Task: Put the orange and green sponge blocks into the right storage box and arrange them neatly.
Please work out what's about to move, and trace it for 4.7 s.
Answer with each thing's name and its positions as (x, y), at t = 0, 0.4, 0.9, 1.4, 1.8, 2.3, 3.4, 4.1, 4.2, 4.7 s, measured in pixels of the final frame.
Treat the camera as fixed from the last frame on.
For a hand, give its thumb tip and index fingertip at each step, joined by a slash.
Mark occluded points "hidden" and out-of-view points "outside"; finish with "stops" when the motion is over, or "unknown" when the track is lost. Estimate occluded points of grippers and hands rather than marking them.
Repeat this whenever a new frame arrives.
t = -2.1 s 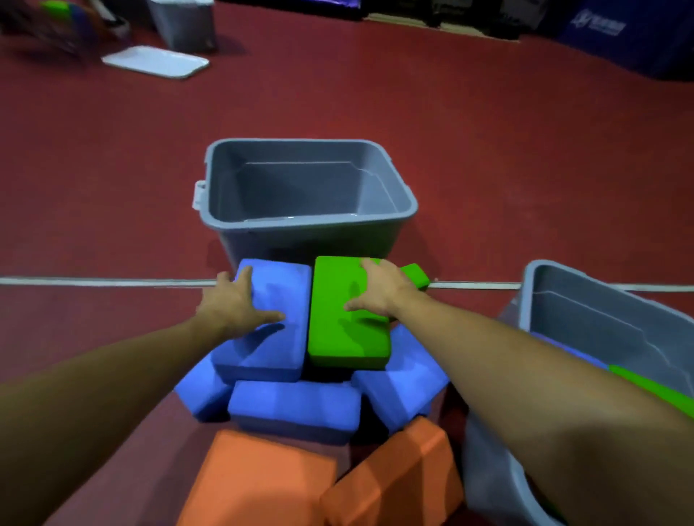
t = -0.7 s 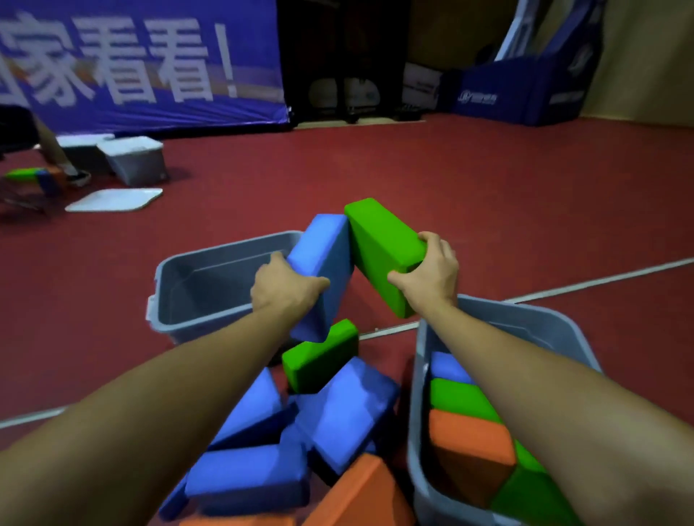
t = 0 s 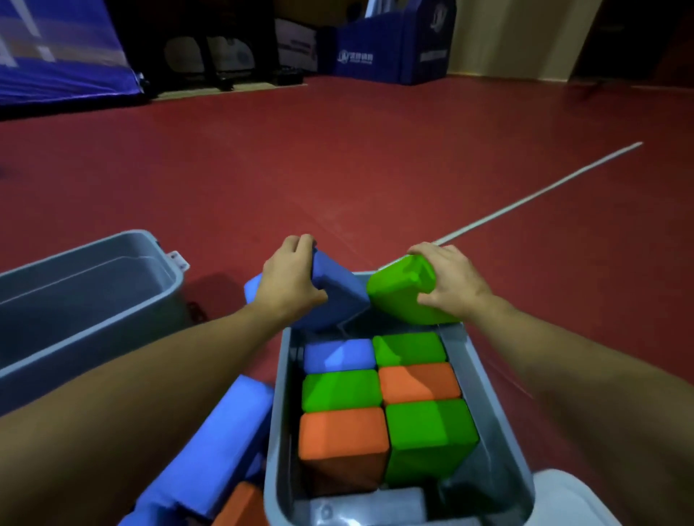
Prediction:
blue sponge block: (320, 293) (325, 307) (332, 319) (338, 324) stops
green sponge block: (407, 291) (407, 304) (394, 317) (396, 318) (397, 321) stops
left hand: (318, 294)/(312, 252) (347, 308)/(345, 279) (357, 336)/(353, 311) (364, 341)/(354, 325) (360, 346)/(347, 331) (358, 343)/(350, 323) (372, 406)/(357, 338) (371, 422)/(360, 344) (370, 424)/(361, 346) (364, 450)/(360, 368)
right hand: (419, 302)/(410, 254) (398, 312)/(389, 273) (387, 331)/(375, 304) (387, 335)/(382, 315) (381, 338)/(379, 316) (384, 342)/(378, 314) (384, 341)/(378, 315) (383, 344)/(381, 319) (382, 359)/(381, 328) (414, 437)/(399, 368)

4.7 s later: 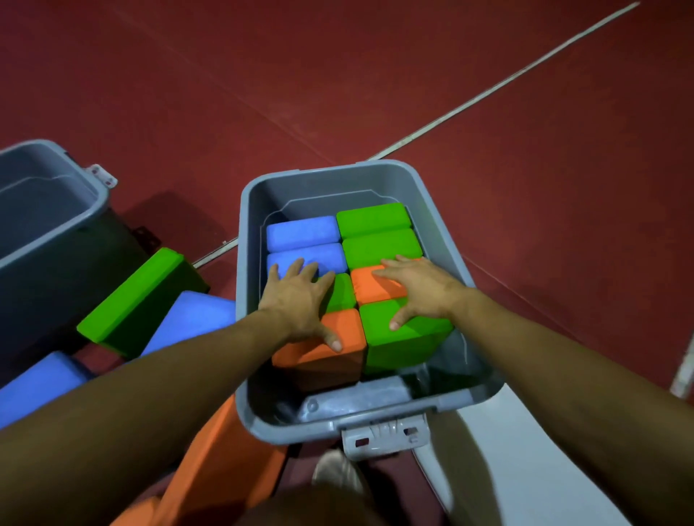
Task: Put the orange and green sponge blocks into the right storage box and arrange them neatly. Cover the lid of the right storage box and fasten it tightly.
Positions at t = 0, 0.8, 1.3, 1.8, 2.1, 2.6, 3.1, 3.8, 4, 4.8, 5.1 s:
white box lid: (520, 466) (520, 466) (520, 466) (559, 484) (583, 475) (561, 359) (426, 303) (364, 288) (385, 276) (398, 281) (384, 273)
left hand: (341, 349)/(331, 271) (508, 506)/(492, 370) outside/(470, 413) (505, 517)/(490, 408) (551, 521)/(531, 400) (591, 408)/(504, 322) (406, 274)/(402, 251) (259, 315)/(235, 281) (276, 363)/(255, 312) (285, 350)/(257, 328) (255, 343)/(248, 317)
right hand: (392, 331)/(373, 268) (506, 458)/(534, 422) outside/(479, 511) outside outside (562, 442)/(602, 442) (464, 385)/(462, 337) (348, 408)/(346, 342) (327, 366)/(343, 312) (338, 359)/(375, 299) (322, 354)/(354, 294)

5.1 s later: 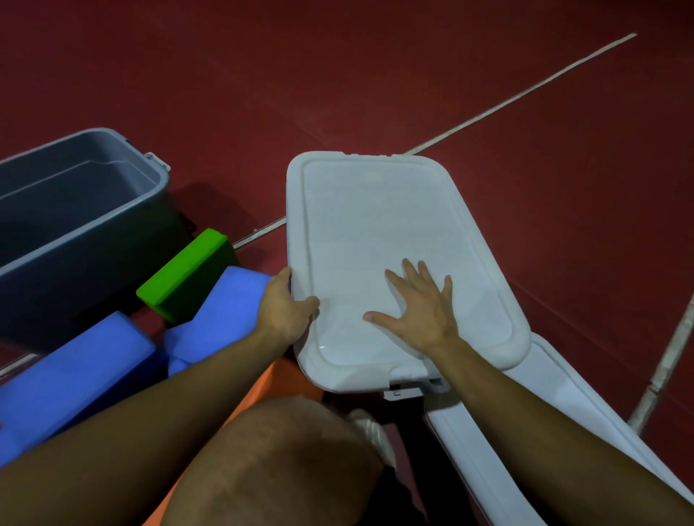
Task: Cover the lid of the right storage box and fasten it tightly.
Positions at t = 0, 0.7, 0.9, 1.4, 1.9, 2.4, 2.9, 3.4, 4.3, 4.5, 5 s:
white box lid: (399, 266) (391, 267) (390, 266) (389, 266) (387, 269) (397, 300) (401, 295) (407, 294) (398, 264) (399, 256) (410, 219)
gray storage box: (390, 309) (390, 309) (390, 309) (390, 309) (390, 309) hidden hidden hidden (390, 306) (394, 298) (402, 253)
left hand: (309, 302)/(303, 281) (313, 304)/(292, 268) (314, 305)/(293, 268) (315, 304)/(293, 267) (323, 292)/(298, 272) (333, 233)/(311, 218) (337, 224)/(317, 206) (335, 225)/(311, 204) (324, 302)/(297, 259) (333, 297)/(298, 252) (374, 272)/(334, 218)
right hand: (367, 312)/(390, 268) (393, 386)/(395, 328) (412, 412)/(394, 329) (417, 364)/(414, 345) (395, 331)/(394, 305) (332, 195)/(346, 170) (333, 196)/(333, 154) (330, 194)/(342, 153) (347, 301)/(380, 260) (351, 288)/(380, 248) (384, 242)/(395, 205)

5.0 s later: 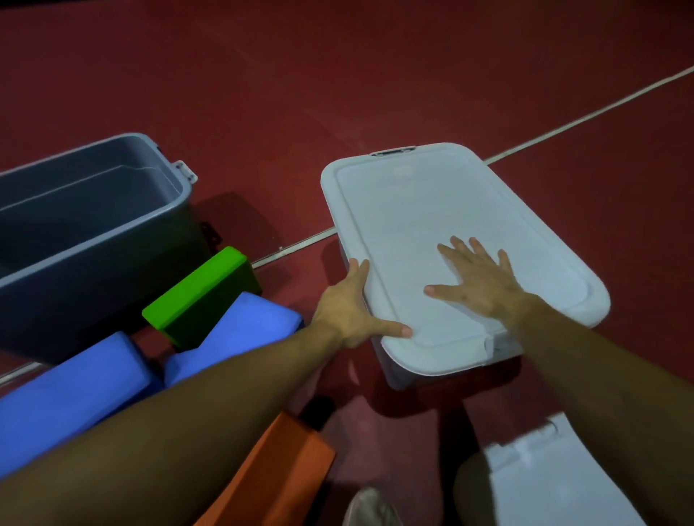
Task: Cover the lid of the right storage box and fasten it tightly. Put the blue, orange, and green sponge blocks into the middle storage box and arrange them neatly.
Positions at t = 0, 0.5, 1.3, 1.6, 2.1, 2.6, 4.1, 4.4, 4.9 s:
white box lid: (453, 252) (457, 248) (306, 201) stops
gray storage box: (445, 304) (442, 302) (316, 275) stops
gray storage box: (87, 239) (87, 239) (87, 239) (87, 239) (77, 235) (37, 268) outside outside outside
blue sponge block: (71, 399) (71, 399) (71, 399) (71, 399) (71, 399) (100, 400) outside outside outside
blue sponge block: (241, 336) (241, 336) (241, 336) (241, 336) (217, 374) (207, 368) stops
left hand: (408, 331)/(365, 254) (373, 358)/(338, 275) (175, 273)/(145, 239) (116, 268)/(82, 232) (25, 283)/(11, 293) outside outside outside outside
right hand: (424, 288)/(441, 242) (371, 329)/(395, 279) (225, 290)/(222, 252) (171, 324)/(160, 280) (166, 335)/(146, 306) (82, 396)/(130, 351) outside outside outside

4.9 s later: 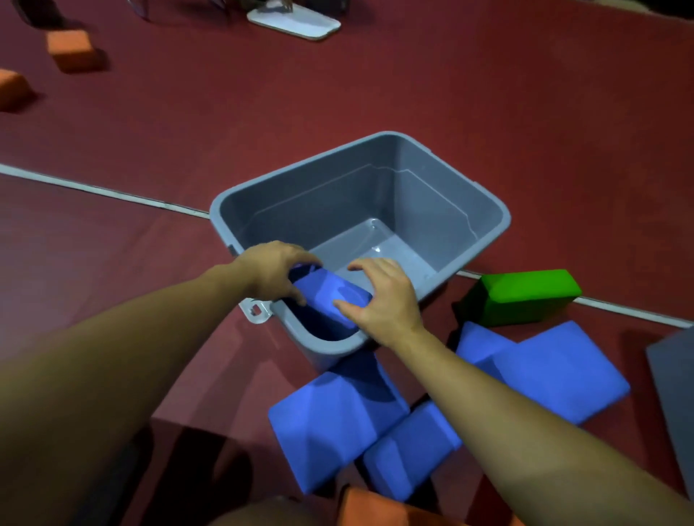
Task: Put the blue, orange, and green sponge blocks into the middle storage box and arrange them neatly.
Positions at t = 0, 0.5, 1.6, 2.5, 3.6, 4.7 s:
gray storage box: (358, 233) (358, 233) (355, 239) (247, 288) (298, 306) (298, 306)
blue sponge block: (329, 300) (328, 299) (317, 278) (260, 322) (210, 327) (250, 371)
blue sponge block: (336, 420) (334, 421) (373, 421) (386, 272) (302, 316) (352, 365)
left hand: (306, 303)/(320, 262) (310, 301)/(318, 258) (301, 295)/(286, 261) (249, 329)/(202, 317) (195, 334)/(177, 291) (221, 389)/(223, 327)
right hand: (341, 298)/(355, 273) (353, 394)/(385, 364) (418, 419)/(409, 346) (419, 294)/(464, 245) (318, 319)/(320, 258) (367, 372)/(366, 308)

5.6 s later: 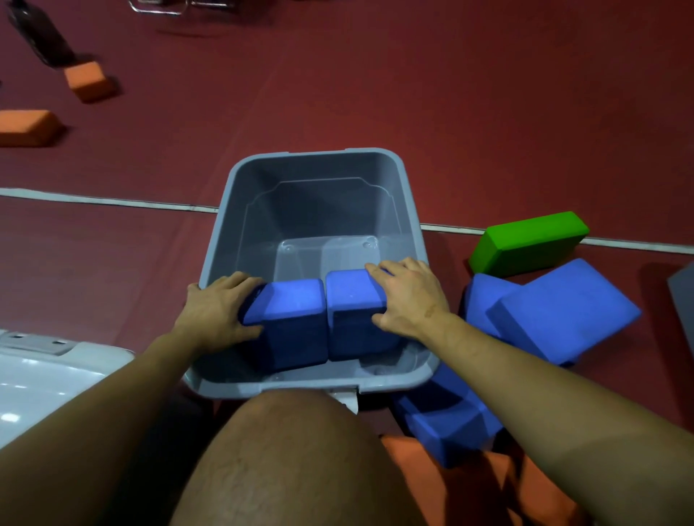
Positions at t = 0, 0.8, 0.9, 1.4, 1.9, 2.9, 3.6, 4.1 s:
blue sponge block: (284, 322) (282, 320) (282, 322) (282, 326) (282, 328) (306, 352) (306, 352) hidden
blue sponge block: (363, 312) (361, 315) (361, 317) (361, 324) (357, 324) (364, 326) stops
blue sponge block: (447, 414) (447, 414) (447, 414) (447, 414) (447, 414) (447, 414) (472, 407) (526, 380)
left hand: (262, 331)/(263, 282) (264, 330)/(263, 280) (264, 331)/(265, 281) (262, 335)/(263, 288) (259, 337)/(262, 292) (335, 311)/(330, 271) (464, 369)/(462, 318) (518, 387)/(542, 310)
right hand: (374, 315)/(369, 262) (368, 321)/(364, 270) (366, 322)/(364, 271) (368, 328)/(363, 283) (362, 332)/(359, 283) (452, 331)/(460, 295) (498, 457)/(471, 408) (567, 428)/(560, 359)

